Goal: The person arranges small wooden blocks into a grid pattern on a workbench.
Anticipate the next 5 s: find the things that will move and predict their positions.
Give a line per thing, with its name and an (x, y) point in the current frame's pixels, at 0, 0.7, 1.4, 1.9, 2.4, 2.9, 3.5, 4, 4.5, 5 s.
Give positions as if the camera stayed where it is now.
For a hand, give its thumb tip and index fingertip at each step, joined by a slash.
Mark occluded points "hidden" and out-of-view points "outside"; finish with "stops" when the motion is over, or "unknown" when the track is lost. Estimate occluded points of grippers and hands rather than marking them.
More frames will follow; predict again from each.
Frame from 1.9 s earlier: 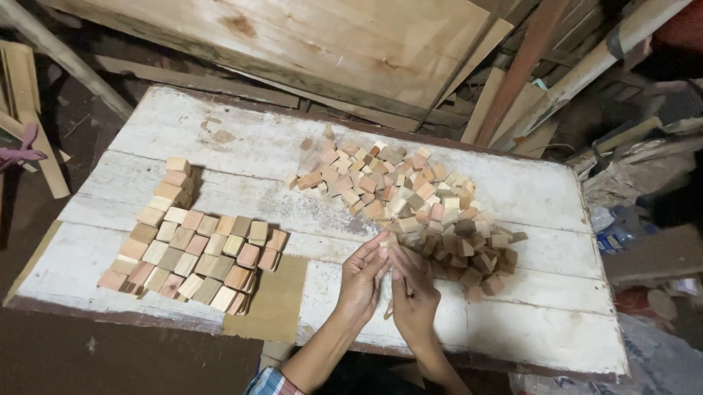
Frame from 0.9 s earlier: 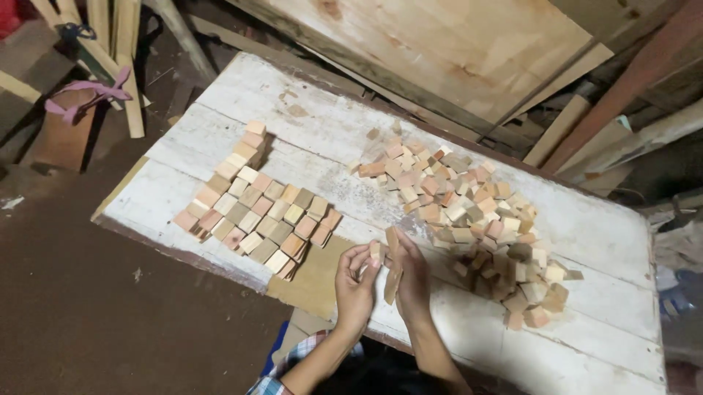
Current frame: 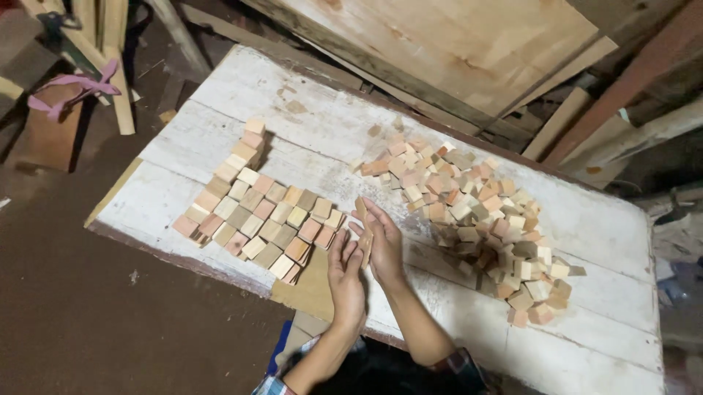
folded brown sandpaper strip: (365, 233) (489, 274) (469, 286) (458, 289) (457, 281) (461, 284) (455, 287) (459, 284) (480, 295) (469, 301)
small pale wooden block: hidden (460, 255) (457, 258) (449, 247) (445, 242) (454, 251) (448, 242) (452, 249) (457, 269) (463, 256)
left hand: (361, 255)/(343, 233) (471, 266)/(460, 243) (459, 263)/(457, 249) (447, 248)/(448, 239) (441, 246)/(441, 237) (453, 255)/(451, 246) (444, 246)/(445, 240) (449, 252)/(450, 243) (476, 286)/(466, 255) (459, 267)/(459, 250)
right hand: (370, 217)/(367, 199) (508, 258)/(503, 248) (475, 273)/(480, 251) (459, 280)/(462, 258) (456, 277)/(461, 256) (467, 269)/(471, 250) (455, 283)/(458, 262) (460, 271)/(465, 252) (478, 271)/(476, 252) (468, 291)/(472, 270)

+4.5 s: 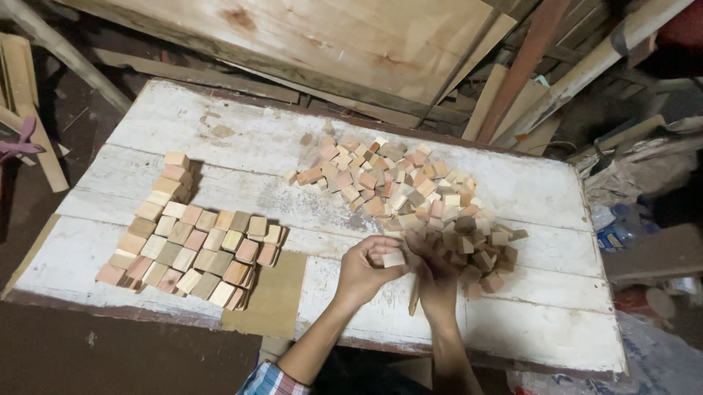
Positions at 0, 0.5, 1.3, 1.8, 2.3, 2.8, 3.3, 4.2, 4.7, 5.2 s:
folded brown sandpaper strip: (416, 280) (406, 288) (393, 276) (385, 285) (378, 283) (360, 275) (295, 261) (402, 287) (428, 278) (410, 298)
small pale wooden block: (392, 259) (397, 245) (385, 251) (378, 241) (369, 248) (345, 256) (272, 255) (267, 251) stops
small pale wooden block: hidden hidden hidden hidden hidden hidden hidden hidden (415, 249) (394, 254)
left hand: (411, 272)/(399, 244) (394, 256)/(393, 240) (382, 250)/(388, 243) (372, 244)/(380, 240) (364, 248)/(371, 243) (339, 259)/(336, 243) (292, 285)/(258, 264) (378, 280)/(383, 264) (412, 259)/(412, 242) (392, 259)/(392, 244)
right hand: (411, 256)/(406, 239) (404, 278)/(403, 258) (396, 258)/(392, 238) (385, 279)/(381, 260) (375, 267)/(373, 246) (361, 252)/(354, 233) (298, 246)/(290, 227) (415, 269)/(413, 252) (443, 264)/(440, 251) (407, 275)/(404, 255)

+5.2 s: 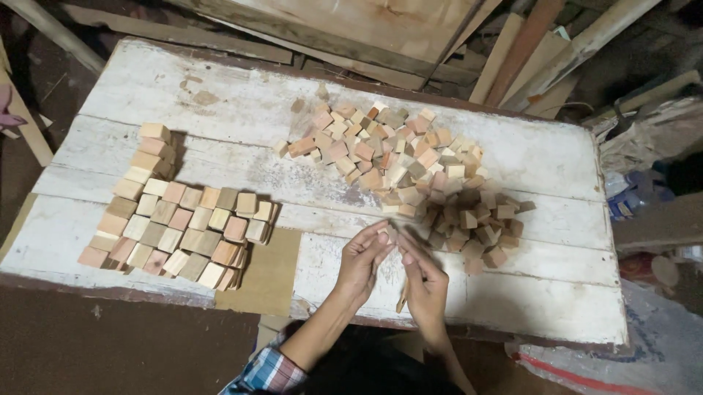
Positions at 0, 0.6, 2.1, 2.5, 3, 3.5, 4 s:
folded brown sandpaper strip: (404, 280) (380, 273) (403, 266) (387, 275) (380, 278) (383, 270) (369, 262)
small pale wooden block: (389, 233) (374, 234) (375, 240) (378, 238) (372, 239) (374, 238) (342, 254)
left hand: (386, 239)/(386, 223) (369, 237)/(377, 227) (388, 249)/(370, 223) (375, 245)/(377, 229) (367, 240)/(370, 228) (369, 243)/(373, 230) (348, 259)/(336, 245)
right hand: (402, 257)/(398, 236) (378, 255)/(376, 231) (401, 238)/(395, 229) (382, 255)/(379, 236) (379, 259)/(376, 240) (382, 251)/(382, 232) (378, 245)/(371, 231)

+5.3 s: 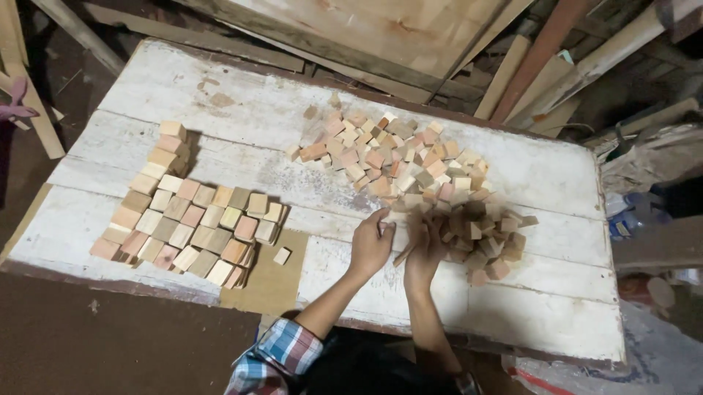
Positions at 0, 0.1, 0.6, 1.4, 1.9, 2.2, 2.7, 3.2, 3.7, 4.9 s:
folded brown sandpaper strip: (411, 239) (412, 238) (412, 266) (385, 277) (387, 271) (385, 276) (395, 286) (392, 294) (394, 271) (408, 261)
small pale wooden block: (389, 217) (390, 217) (396, 228) (379, 231) (381, 236) (381, 234) (383, 239) (386, 242) (387, 245) (384, 249)
left hand: (393, 227)/(388, 213) (395, 226)/(389, 210) (396, 235)/(393, 214) (374, 234)/(380, 218) (379, 240)/(383, 223) (377, 238)/(381, 222) (377, 240)/(384, 226) (380, 244)/(386, 228) (384, 247)/(388, 230) (386, 250)/(392, 232)
right hand: (431, 223)/(412, 226) (428, 224)/(417, 222) (422, 251)/(416, 231) (382, 264)/(382, 238) (386, 253)/(389, 234) (387, 266)/(387, 245) (392, 267)/(397, 248) (389, 277)/(391, 262) (396, 250)/(401, 234) (416, 240)/(415, 225)

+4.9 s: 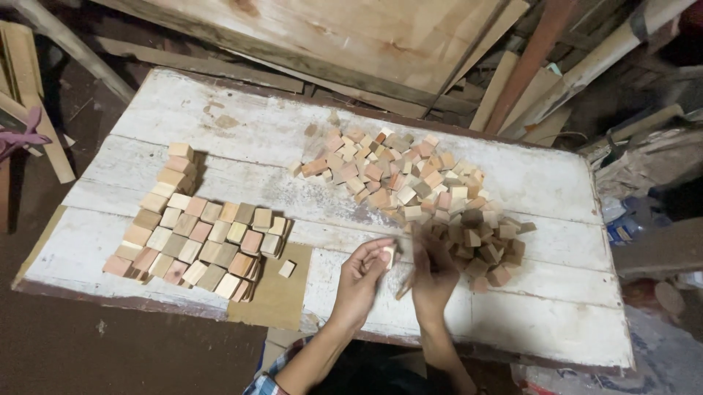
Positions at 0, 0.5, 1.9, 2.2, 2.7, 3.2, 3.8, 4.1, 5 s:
folded brown sandpaper strip: (411, 269) (397, 295) (390, 285) (393, 280) (388, 284) (384, 283) (389, 280) (389, 282) (396, 273)
left hand: (390, 258)/(395, 240) (387, 254)/(387, 231) (375, 246)/(380, 235) (379, 248)/(384, 238) (376, 247)/(382, 237) (379, 248)/(384, 239) (382, 249)/(386, 240) (378, 247)/(383, 237) (375, 254)/(371, 242)
right hand: (419, 248)/(417, 234) (394, 278)/(394, 260) (389, 269)/(390, 251) (392, 261)/(394, 244) (388, 270)/(390, 253) (383, 267)/(386, 249) (390, 263)/(392, 246) (389, 266)/(392, 250) (408, 260)/(398, 245)

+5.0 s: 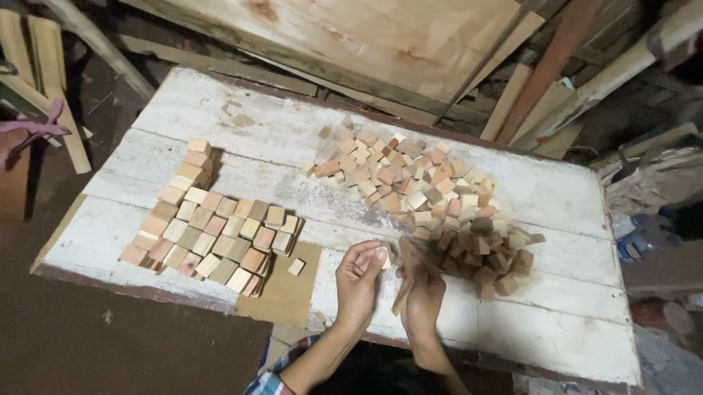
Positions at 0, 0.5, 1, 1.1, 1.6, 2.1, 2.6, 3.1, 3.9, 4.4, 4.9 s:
folded brown sandpaper strip: (404, 276) (320, 277) (317, 275) (315, 275) (299, 274) (367, 272) (433, 252) (416, 277) (401, 280) (406, 275) (408, 274)
small pale wooden block: (297, 267) (297, 267) (294, 271) (293, 271) (279, 270) hidden hidden hidden hidden hidden hidden
small pale wooden block: (384, 257) (305, 270) (293, 266) (292, 266) (278, 264) stops
small tan wooden block: hidden hidden hidden hidden hidden hidden (411, 227) (409, 243) (399, 243) (401, 246) (403, 248)
left hand: (384, 257)/(380, 245) (308, 290)/(293, 273) (302, 297)/(277, 277) (303, 299)/(280, 277) (292, 296)/(271, 278) (341, 284)/(343, 270) (413, 236)/(405, 220) (405, 250)/(407, 235) (395, 255)/(394, 240) stops
right hand: (415, 264)/(406, 249) (322, 261)/(317, 241) (319, 260)/(314, 241) (317, 260)/(313, 238) (304, 261)/(301, 241) (377, 260)/(369, 250) (446, 243)/(442, 235) (425, 267)/(419, 249) (400, 271)/(400, 250) (408, 263)/(409, 244) (411, 261)/(415, 241)

